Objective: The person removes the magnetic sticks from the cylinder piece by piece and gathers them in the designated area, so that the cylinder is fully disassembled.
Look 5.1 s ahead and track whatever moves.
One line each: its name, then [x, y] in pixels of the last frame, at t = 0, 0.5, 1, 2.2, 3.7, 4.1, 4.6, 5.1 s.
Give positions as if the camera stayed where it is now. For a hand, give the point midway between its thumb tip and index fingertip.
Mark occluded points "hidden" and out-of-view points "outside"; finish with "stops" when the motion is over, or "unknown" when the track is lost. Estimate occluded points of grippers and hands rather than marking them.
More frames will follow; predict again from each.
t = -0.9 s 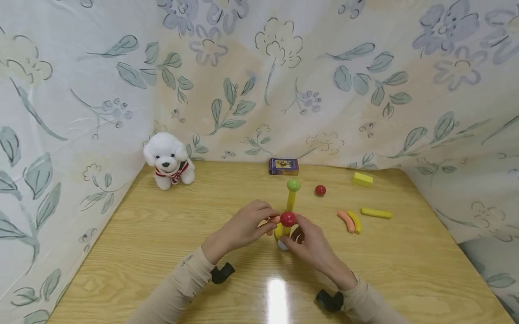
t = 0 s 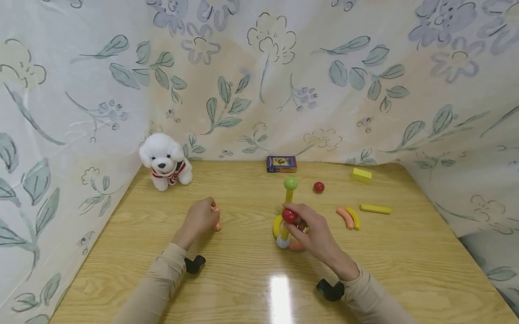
red magnetic ball: [289, 215] [289, 215] [284, 216] hidden [326, 188] stops
green magnetic ball: [291, 183] [291, 183] [291, 183] [291, 183] [297, 197] [304, 180] [309, 184] [295, 183]
yellow straight magnetic stick: [285, 230] [283, 230] [280, 230] [267, 226] [261, 213] stops
white magnetic ball: [283, 242] [283, 242] [278, 242] [263, 238] [259, 226] stops
green magnetic ball: hidden hidden hidden [282, 214] [290, 226] stops
green magnetic ball: [303, 240] [303, 240] [303, 240] [303, 240] [277, 254] stops
pink curved magnetic stick: [296, 247] [296, 247] [296, 247] [296, 247] [261, 244] stops
pink curved magnetic stick: [296, 224] [296, 224] [296, 224] [296, 224] [291, 243] stops
left hand: [220, 211] [248, 215] [282, 239] [270, 238] [263, 223] stops
right hand: [286, 217] [285, 216] [282, 217] [320, 194] [297, 196] [305, 179] [314, 184] [303, 202]

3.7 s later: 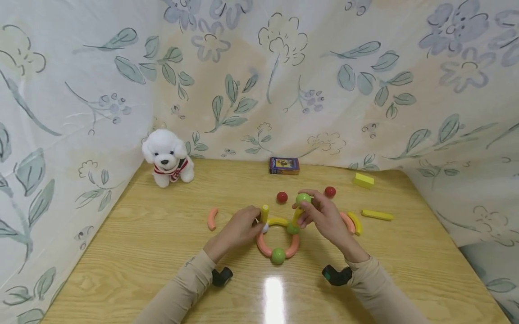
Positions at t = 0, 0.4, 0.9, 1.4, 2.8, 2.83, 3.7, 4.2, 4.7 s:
red magnetic ball: [282, 197] [282, 197] [282, 197] [282, 197] [282, 197] [282, 197] [282, 197] [282, 197] [245, 215]
green magnetic ball: [303, 200] [311, 184] [314, 187] [302, 186] stops
yellow straight magnetic stick: [298, 215] [298, 215] [298, 215] [298, 215] [334, 207] [340, 205] [375, 212] stops
yellow straight magnetic stick: [264, 214] [264, 214] [264, 214] [263, 215] [264, 215] [264, 215] [265, 214] [267, 214] [288, 212]
white magnetic ball: [264, 228] [264, 228] [264, 227] [264, 227] [265, 229] [265, 229] [266, 228] [264, 227] [286, 224]
yellow curved magnetic stick: [277, 221] [278, 222] [278, 222] [278, 222] [278, 222] [278, 222] [278, 222] [280, 223] [292, 235]
green magnetic ball: [293, 229] [293, 229] [293, 229] [293, 229] [293, 229] [293, 229] [293, 229] [293, 230] [283, 256]
green magnetic ball: [278, 257] [278, 257] [278, 257] [278, 257] [278, 257] [278, 257] [278, 257] [279, 257] [272, 241]
pink curved magnetic stick: [264, 246] [263, 247] [263, 247] [263, 247] [263, 247] [263, 247] [263, 247] [267, 234] [270, 222]
pink curved magnetic stick: [293, 247] [293, 247] [293, 247] [293, 247] [293, 247] [293, 247] [293, 247] [294, 248] [266, 252]
left hand: [265, 225] [265, 225] [266, 226] [264, 225] [266, 226] [266, 226] [268, 225] [276, 254] [264, 239]
right hand: [301, 199] [309, 182] [316, 187] [306, 205] [336, 211] [343, 210] [332, 219] [297, 233] [289, 256]

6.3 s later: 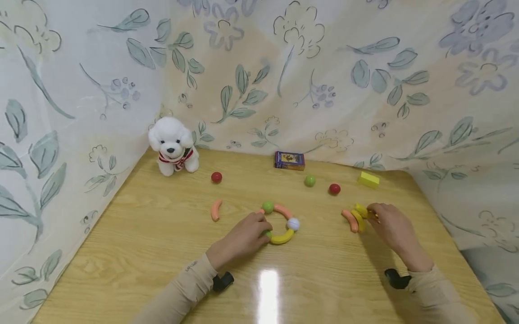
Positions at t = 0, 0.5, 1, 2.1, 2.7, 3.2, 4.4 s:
yellow straight magnetic stick: [364, 212] [383, 225] stops
white magnetic ball: [294, 224] [294, 224] [298, 233] [294, 243] [271, 249] stops
yellow curved magnetic stick: [281, 238] [281, 238] [284, 242] [276, 243] [269, 221] [276, 221] hidden
green magnetic ball: [267, 235] [267, 234] [269, 234] hidden [281, 216] [287, 220] [288, 222]
green magnetic ball: [268, 207] [268, 207] [280, 209] [293, 214] [301, 241] [302, 252] [302, 252]
pink curved magnetic stick: [283, 211] [283, 211] [291, 215] [300, 220] [286, 255] [285, 261] [285, 261]
pink curved magnetic stick: [260, 212] [262, 212] [270, 214] [278, 212] [295, 222] hidden hidden
left hand: [272, 236] [271, 236] [273, 235] [276, 243] [269, 234] [274, 227] [227, 208]
right hand: [370, 216] [392, 225] [303, 232] [294, 239] [298, 253] [290, 220] [287, 224]

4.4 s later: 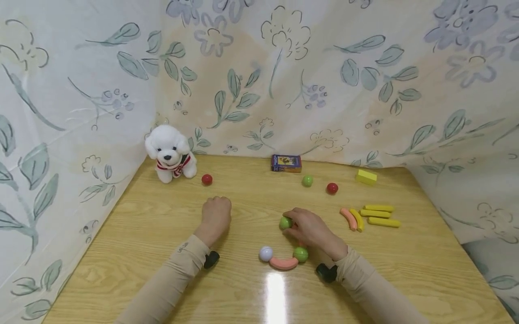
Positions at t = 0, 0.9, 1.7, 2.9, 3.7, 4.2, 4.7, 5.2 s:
white magnetic ball: [266, 254] [269, 250] [262, 223] [267, 227] [267, 226] [271, 236] [276, 246] [277, 247]
green magnetic ball: [285, 223] [287, 223] [292, 237] [302, 219] [315, 186] stops
green magnetic ball: [300, 255] [300, 255] [266, 258] [253, 258] [254, 259] [270, 248] [284, 238] [298, 229]
pink curved magnetic stick: [283, 264] [283, 264] [258, 246] [257, 232] [256, 239] [255, 244] [291, 247] [290, 248]
pink curved magnetic stick: hidden [300, 234] [284, 255] [272, 265] [272, 266] [284, 237] [295, 213] [293, 213]
left hand: [224, 211] [272, 252] [261, 230] [257, 236] [264, 227] [264, 234] [276, 245] [280, 252]
right hand: [285, 224] [294, 220] [298, 240] [300, 220] [286, 225] [264, 268] [299, 237] [299, 244]

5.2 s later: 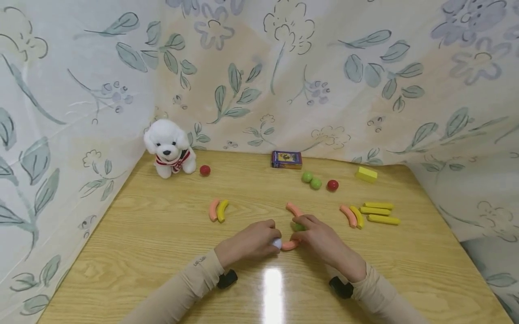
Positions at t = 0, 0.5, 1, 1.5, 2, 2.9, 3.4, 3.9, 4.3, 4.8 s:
white magnetic ball: [277, 244] [268, 216] [264, 180] stops
green magnetic ball: [298, 226] [299, 225] [296, 227] [294, 231] [293, 235] [283, 244] [279, 245] [284, 246] [284, 244] [292, 223]
pink curved magnetic stick: [289, 245] [291, 244] [289, 246] [291, 245] [283, 244] [274, 235] [272, 230] [256, 224] [244, 218] [229, 212]
pink curved magnetic stick: [294, 210] [295, 209] [291, 209] [291, 210] [299, 216] hidden hidden hidden hidden [297, 238]
left hand: [280, 248] [271, 218] [264, 182] [271, 197] [283, 246] [273, 229] [271, 234] [242, 214] [235, 211] [255, 221]
right hand: [298, 241] [300, 239] [295, 242] [298, 233] [293, 238] [286, 246] [282, 250] [287, 248] [288, 246] [304, 241]

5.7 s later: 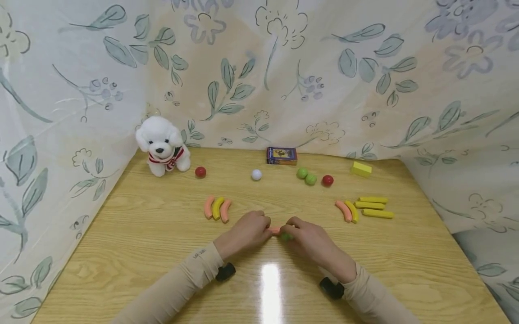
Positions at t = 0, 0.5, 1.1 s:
green magnetic ball: [286, 236] [303, 216] [318, 183]
right hand: [285, 240] [304, 217] [322, 184]

